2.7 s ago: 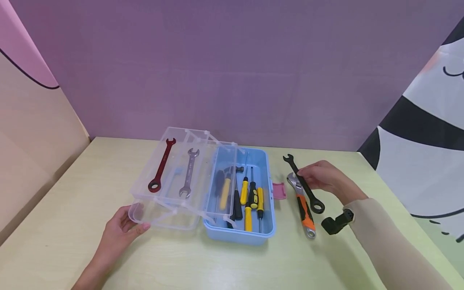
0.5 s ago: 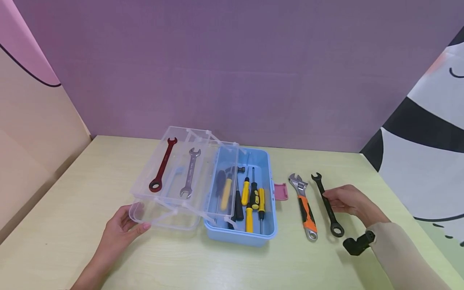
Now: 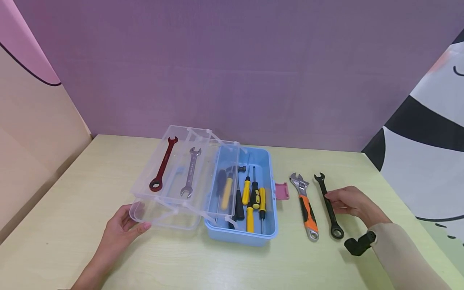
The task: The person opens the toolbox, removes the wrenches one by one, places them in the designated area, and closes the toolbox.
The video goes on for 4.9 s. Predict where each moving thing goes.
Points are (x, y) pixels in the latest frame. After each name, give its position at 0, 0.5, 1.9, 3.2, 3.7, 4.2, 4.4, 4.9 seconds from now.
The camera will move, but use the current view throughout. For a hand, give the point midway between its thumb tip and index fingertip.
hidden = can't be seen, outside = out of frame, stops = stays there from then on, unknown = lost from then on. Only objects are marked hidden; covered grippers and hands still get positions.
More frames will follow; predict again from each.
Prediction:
right hand: (328, 196) (328, 196) (330, 198) (330, 188) (326, 181) (317, 176) (314, 175) (304, 170)

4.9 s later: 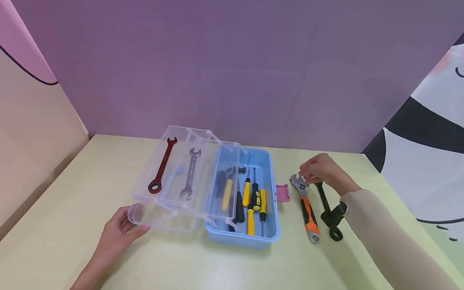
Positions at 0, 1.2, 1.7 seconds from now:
right hand: (305, 172) (273, 158) (249, 153)

